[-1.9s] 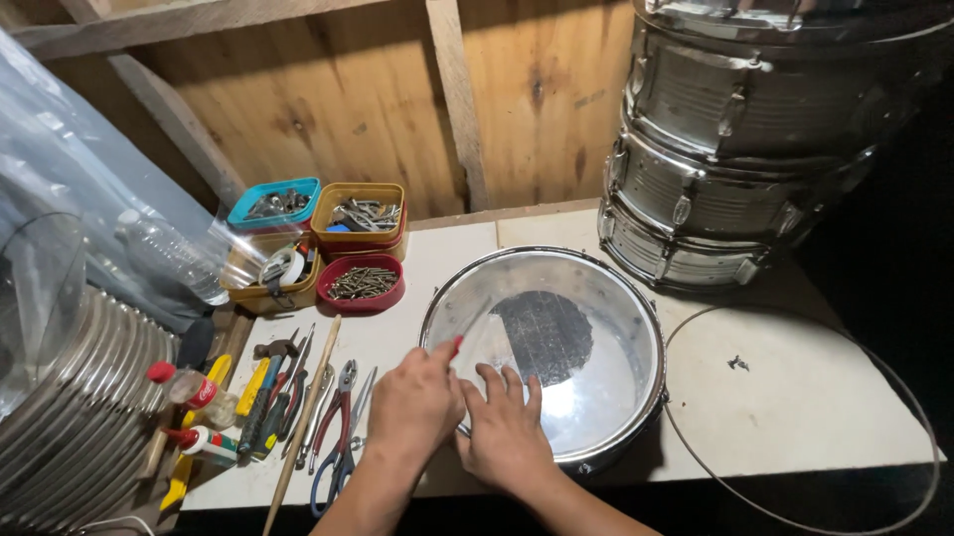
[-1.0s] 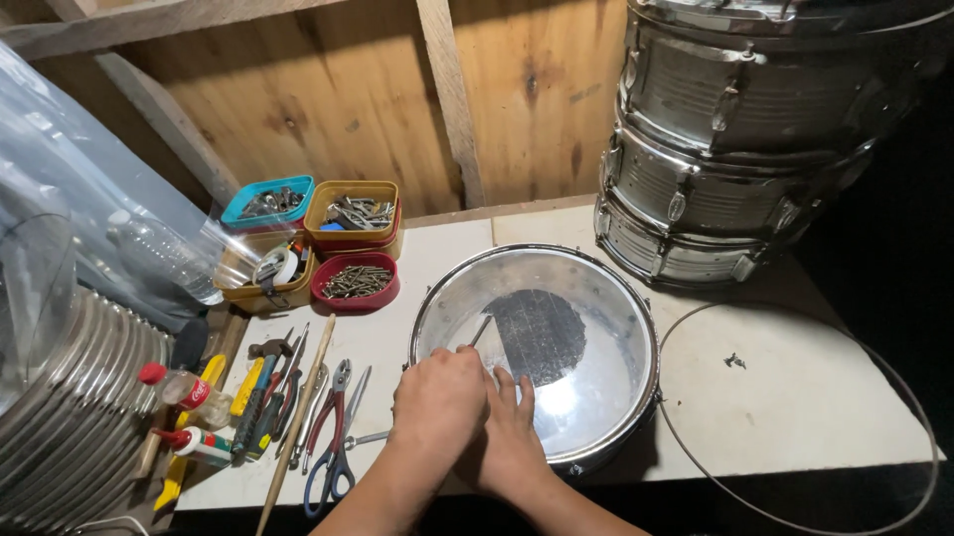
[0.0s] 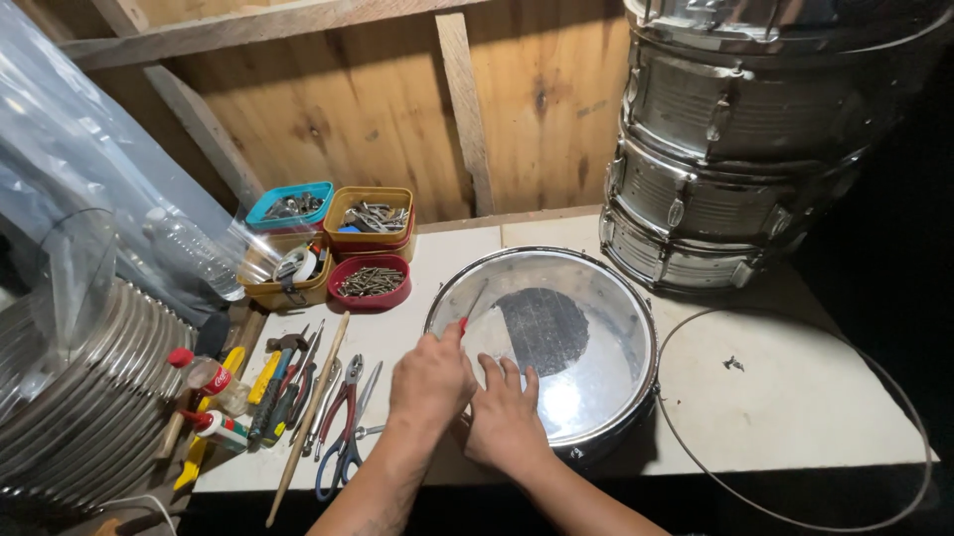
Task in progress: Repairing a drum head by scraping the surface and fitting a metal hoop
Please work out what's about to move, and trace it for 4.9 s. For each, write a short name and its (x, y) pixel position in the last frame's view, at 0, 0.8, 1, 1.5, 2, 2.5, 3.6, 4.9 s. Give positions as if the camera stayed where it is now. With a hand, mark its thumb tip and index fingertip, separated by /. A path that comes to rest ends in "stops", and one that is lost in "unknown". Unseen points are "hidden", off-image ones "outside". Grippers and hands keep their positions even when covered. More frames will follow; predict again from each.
red-handled screwdriver: (464, 320) (486, 327) (490, 321) (492, 315) (471, 329) (463, 329) (463, 338) (460, 339)
left hand: (460, 355)/(460, 327) (481, 365)/(478, 361) (485, 357)/(483, 356) (480, 358)/(481, 356) (467, 359)/(465, 341) (444, 355)/(456, 337) (448, 361)/(459, 341) (443, 365)/(450, 347)
right hand: (476, 439)/(469, 366) (470, 420)/(467, 373) (463, 421)/(468, 372) (471, 423)/(467, 377) (468, 426)/(471, 367) (458, 426)/(462, 380) (504, 447)/(478, 412) (504, 448)/(476, 417)

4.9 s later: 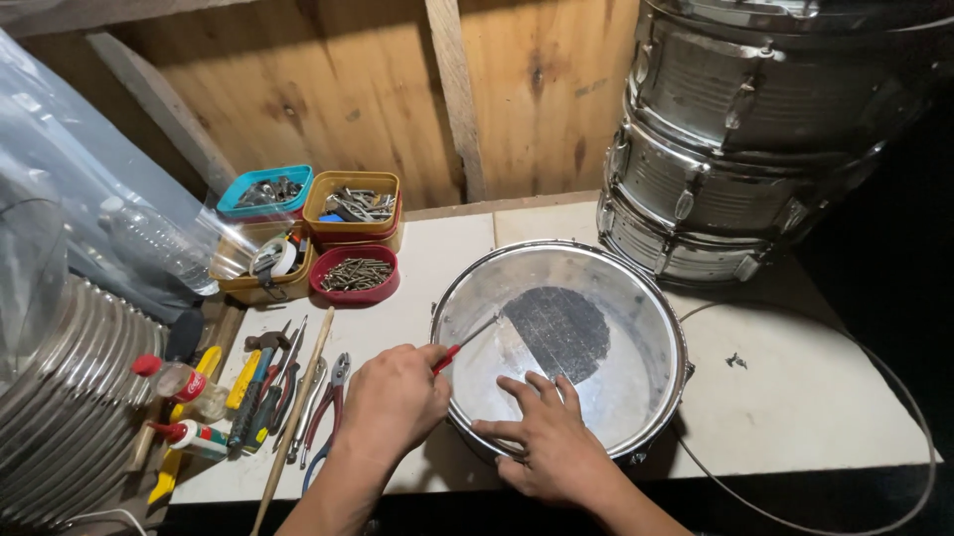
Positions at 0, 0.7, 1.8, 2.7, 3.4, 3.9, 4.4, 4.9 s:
red-handled screwdriver: (456, 348) (470, 339) (470, 339) (468, 350) (460, 346) (461, 341) (463, 330) (460, 337)
left hand: (439, 379)/(446, 357) (447, 368)/(460, 353) (453, 371)/(464, 346) (449, 383)/(461, 356) (441, 381)/(456, 352) (441, 371)/(454, 351) (443, 363)/(456, 335) (442, 367)/(450, 344)

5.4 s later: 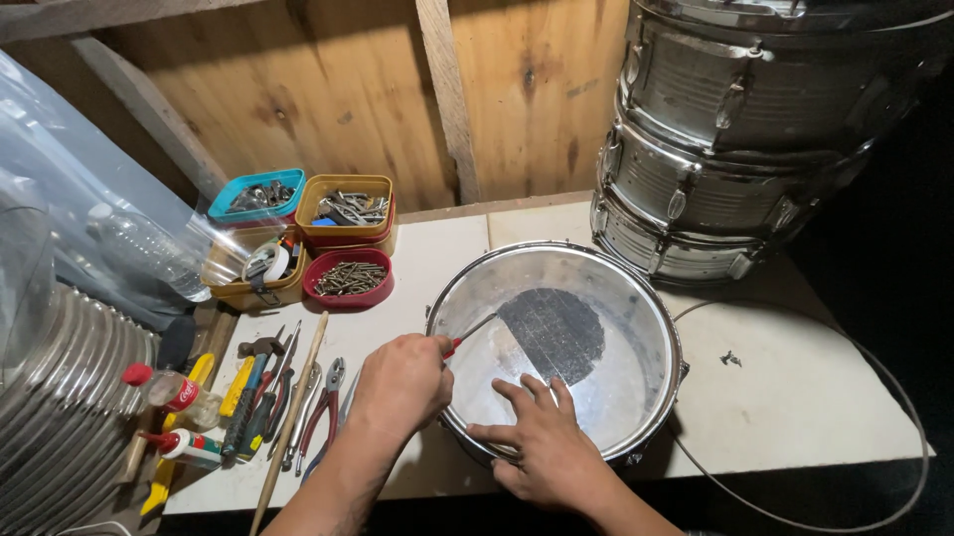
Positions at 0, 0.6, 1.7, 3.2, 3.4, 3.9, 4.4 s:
red-handled screwdriver: (458, 341) (453, 350) (465, 346) (476, 344) (477, 344) (472, 333) (466, 364)
left hand: (436, 371)/(450, 348) (436, 378)/(450, 355) (448, 380)/(452, 361) (464, 382)/(467, 352) (467, 381)/(468, 351) (465, 370)/(464, 340) (448, 408)/(454, 371)
right hand: (501, 467)/(468, 434) (499, 466)/(469, 433) (492, 462)/(465, 430) (493, 466)/(484, 432) (490, 467)/(483, 429) (476, 459)/(472, 427) (542, 385)/(543, 369)

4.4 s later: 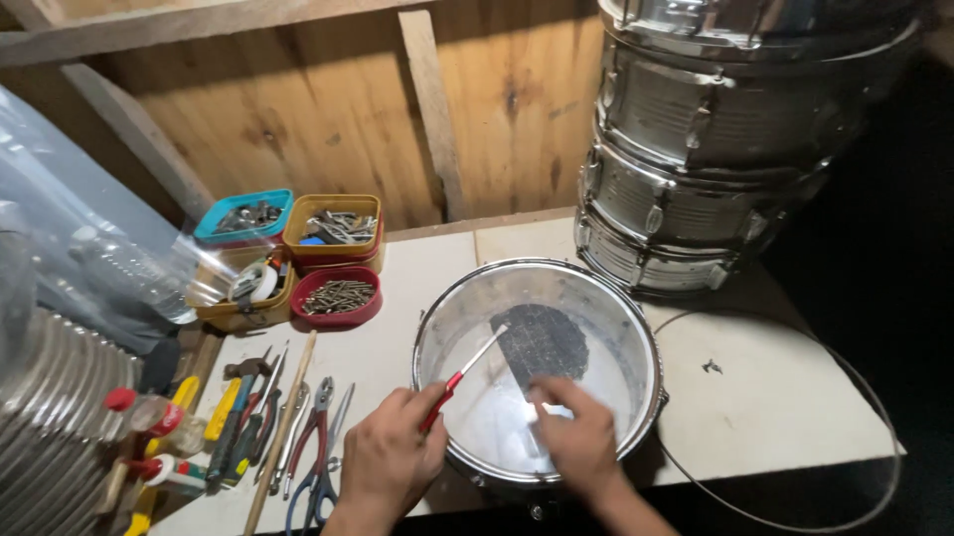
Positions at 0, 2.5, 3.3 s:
red-handled screwdriver: (456, 377) (391, 440) (374, 496)
left hand: (438, 421)/(444, 384) (387, 475)/(383, 446) outside/(357, 516)
right hand: (530, 396)/(531, 380) (731, 354)/(733, 351) (685, 388)/(692, 395)

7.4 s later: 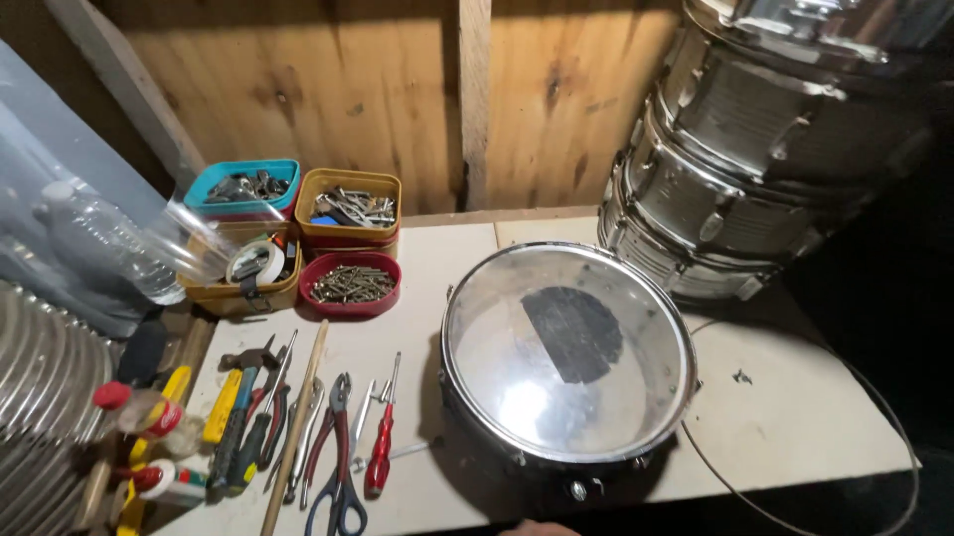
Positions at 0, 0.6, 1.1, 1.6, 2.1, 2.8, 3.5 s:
T-shaped metal drum key: (382, 395) hidden hidden (455, 393) (661, 466) (661, 467) (645, 464)

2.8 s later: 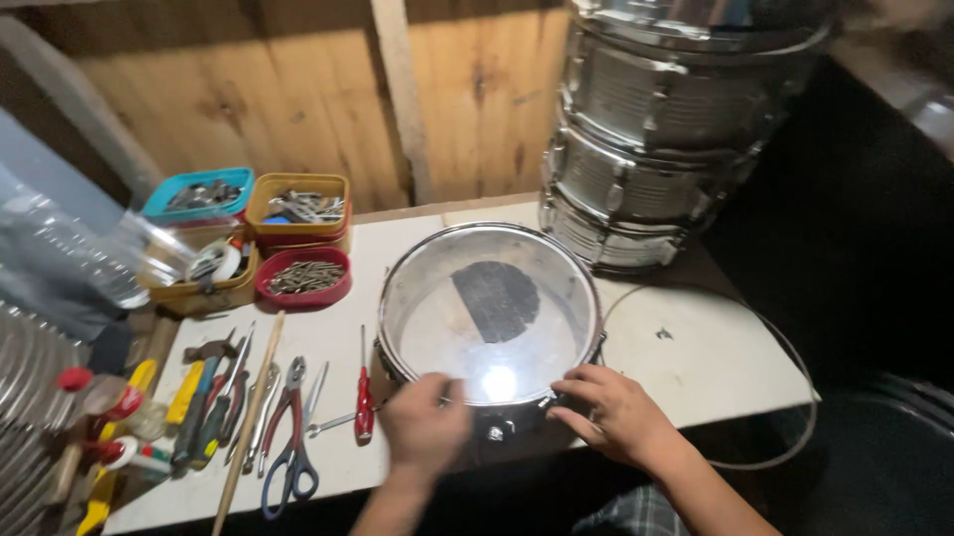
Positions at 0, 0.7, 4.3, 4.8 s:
T-shaped metal drum key: (555, 396) (544, 396) (501, 275) (472, 382)
small silver wrench: (343, 418) (360, 410) hidden (341, 345)
left hand: (457, 385)/(454, 392) (336, 413)/(326, 398) unknown
right hand: (551, 412)/(552, 389) (538, 406)/(554, 391) (498, 282)/(488, 271) (465, 376)/(471, 381)

